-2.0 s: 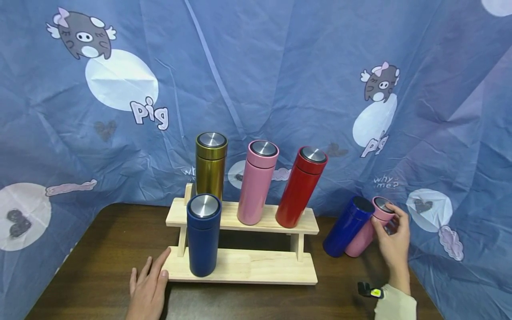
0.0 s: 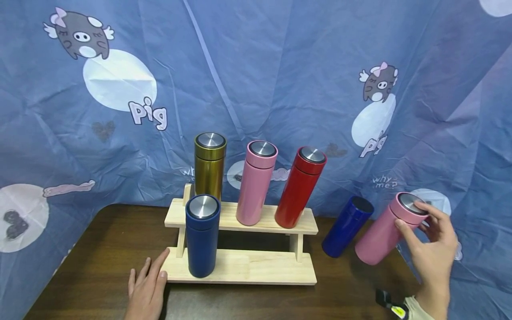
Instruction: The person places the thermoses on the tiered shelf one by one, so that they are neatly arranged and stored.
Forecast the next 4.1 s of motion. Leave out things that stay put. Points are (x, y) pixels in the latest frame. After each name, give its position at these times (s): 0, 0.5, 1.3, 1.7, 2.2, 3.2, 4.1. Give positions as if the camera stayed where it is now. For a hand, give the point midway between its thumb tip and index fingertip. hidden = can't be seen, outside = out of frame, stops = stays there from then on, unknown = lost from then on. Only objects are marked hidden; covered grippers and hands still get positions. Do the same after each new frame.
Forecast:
pink thermos with silver lid: (390, 229) (378, 231) (327, 234) (288, 242) (258, 246) (254, 242) (252, 240)
right hand: (398, 210) (387, 212) (334, 217) (293, 226) (264, 231) (257, 227) (255, 223)

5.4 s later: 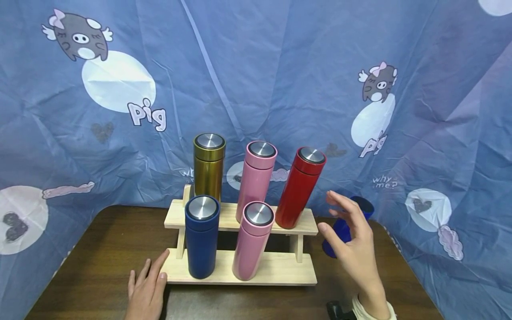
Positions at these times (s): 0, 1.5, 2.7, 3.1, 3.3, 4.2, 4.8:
glossy blue thermos with black lid: (346, 228) (346, 228) (346, 228) (347, 228) (348, 228) (348, 230) (323, 240)
right hand: (319, 207) (355, 204) (349, 207) (348, 208) (349, 207) (352, 212) (327, 220)

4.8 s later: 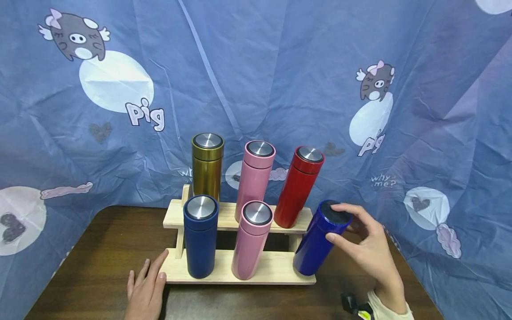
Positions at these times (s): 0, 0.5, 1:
glossy blue thermos with black lid: (321, 238) (301, 242) (297, 242)
right hand: (325, 219) (303, 223) (299, 222)

